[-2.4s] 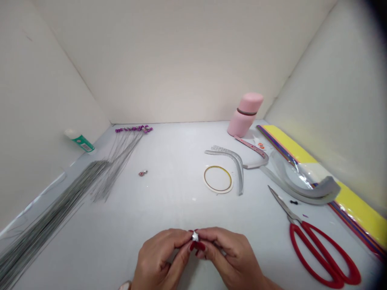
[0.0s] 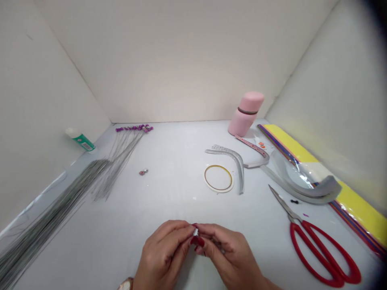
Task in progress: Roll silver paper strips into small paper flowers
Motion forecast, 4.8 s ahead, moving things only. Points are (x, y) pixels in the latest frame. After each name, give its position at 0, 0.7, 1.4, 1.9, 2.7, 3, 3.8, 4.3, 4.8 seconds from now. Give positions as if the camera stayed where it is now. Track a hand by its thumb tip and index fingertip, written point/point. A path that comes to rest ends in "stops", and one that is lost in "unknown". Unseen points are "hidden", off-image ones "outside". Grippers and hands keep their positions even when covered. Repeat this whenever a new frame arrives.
left hand: (187, 239)/(199, 231) (190, 245)/(201, 239) (192, 242)/(199, 233) (187, 238)/(199, 232) (189, 236)/(198, 231) (189, 235)/(200, 233) (189, 242)/(198, 238) (189, 241)/(200, 240) (190, 240)/(200, 235)
right hand: (199, 239)/(191, 232) (204, 239)/(193, 236) (198, 228)/(198, 241) (201, 238)/(193, 235) (202, 238)/(191, 236) (202, 238)/(193, 236) (202, 238)/(191, 234) (203, 242)/(191, 241) (202, 237)/(191, 224)

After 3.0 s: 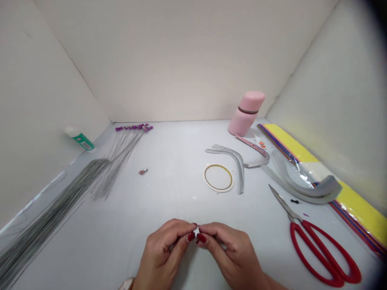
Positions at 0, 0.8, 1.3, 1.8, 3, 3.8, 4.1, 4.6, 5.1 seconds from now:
left hand: (189, 235)/(200, 232) (189, 242)/(198, 238) (189, 241)/(200, 240) (190, 239)/(200, 234) (190, 242)/(194, 251) (192, 238)/(201, 234) (192, 240)/(200, 235) (191, 240)/(198, 243) (190, 238)/(197, 241)
right hand: (202, 237)/(193, 236) (203, 238)/(191, 233) (204, 241)/(191, 241) (203, 237)/(191, 224) (204, 239)/(194, 237) (205, 234)/(195, 228) (205, 235)/(195, 230) stops

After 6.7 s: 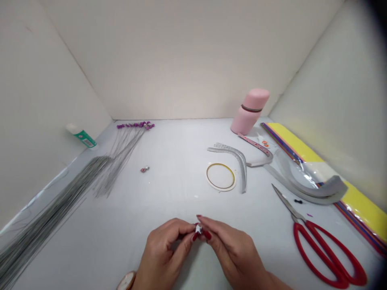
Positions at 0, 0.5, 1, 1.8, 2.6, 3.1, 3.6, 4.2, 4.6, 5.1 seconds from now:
left hand: (192, 234)/(201, 234) (194, 239)/(202, 235) (191, 242)/(200, 240) (193, 237)/(201, 228) (193, 235)/(202, 233) (190, 237)/(203, 232) (192, 240)/(203, 236) (192, 242)/(205, 234) (193, 238)/(205, 238) (195, 241)/(206, 232)
right hand: (209, 234)/(197, 221) (208, 233)/(198, 228) (210, 234)/(198, 233) (199, 224)/(197, 237) (199, 226)/(197, 243) (202, 238)/(193, 240) (204, 237)/(193, 240) (201, 228)/(197, 242) (199, 228)/(199, 244) (199, 229)/(200, 245)

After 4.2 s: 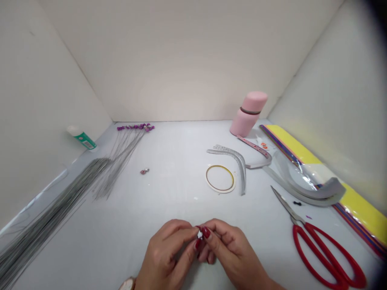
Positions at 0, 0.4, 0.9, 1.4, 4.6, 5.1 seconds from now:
small silver paper star: (200, 234) (198, 234) (196, 236) (197, 227) (119, 174) (119, 174)
left hand: (192, 244)/(205, 235) (193, 240)/(205, 240) (195, 243)/(206, 234) (196, 240)/(207, 238) (179, 241)/(179, 263) (183, 236)/(194, 241)
right hand: (201, 229)/(197, 244) (199, 229)/(199, 246) (199, 231)/(200, 247) (202, 234)/(199, 245) (219, 205)/(220, 214) (247, 173)/(248, 167)

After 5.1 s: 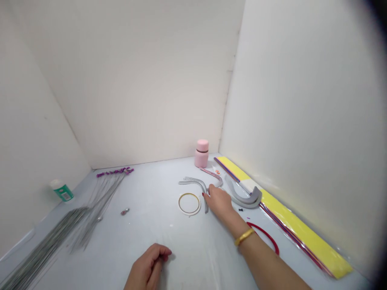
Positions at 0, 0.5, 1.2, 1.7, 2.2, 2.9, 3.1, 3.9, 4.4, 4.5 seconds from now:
small bundle of silver paper strips: (202, 184) (201, 187) (200, 190) (197, 189) (197, 191) (191, 201) (190, 200) (209, 194) (217, 201) (215, 202)
single patterned silver paper strip: hidden hidden hidden hidden (184, 219) (172, 230) (170, 225) (165, 235) (168, 238) (164, 238)
left hand: (161, 256)/(170, 259) (162, 259)/(171, 263) (156, 264)/(170, 262) (188, 212)/(200, 196) (174, 214)/(177, 221) (157, 233)/(162, 238) (157, 233)/(161, 240) (161, 237)/(164, 249) (167, 244)/(165, 258) (166, 238)/(163, 252)

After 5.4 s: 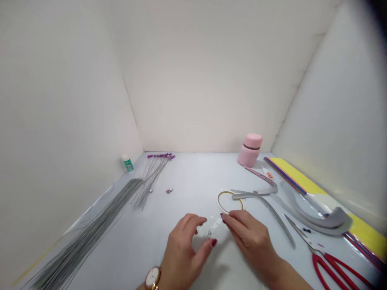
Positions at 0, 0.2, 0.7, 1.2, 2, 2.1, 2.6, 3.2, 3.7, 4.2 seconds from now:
single patterned silver paper strip: (212, 229) (211, 229) (211, 229) (210, 233) (216, 250) (217, 252) (209, 253) (214, 250) (212, 245) (206, 235)
left hand: (209, 237)/(209, 223) (207, 237)/(210, 241) (205, 236)/(206, 238) (206, 233)/(214, 234) (211, 229)/(219, 235) (209, 228)/(216, 230) (205, 229)/(210, 230) (213, 233)/(211, 230) (200, 223)/(199, 219) (201, 224)/(201, 221)
right hand: (230, 222)/(220, 218) (223, 225)/(214, 221) (221, 224)/(217, 228) (210, 229)/(213, 235) (209, 228)/(213, 232) (209, 227)/(214, 233) (211, 228)/(214, 232) (208, 232)/(213, 235) (215, 244)/(207, 246) (206, 241)/(213, 249)

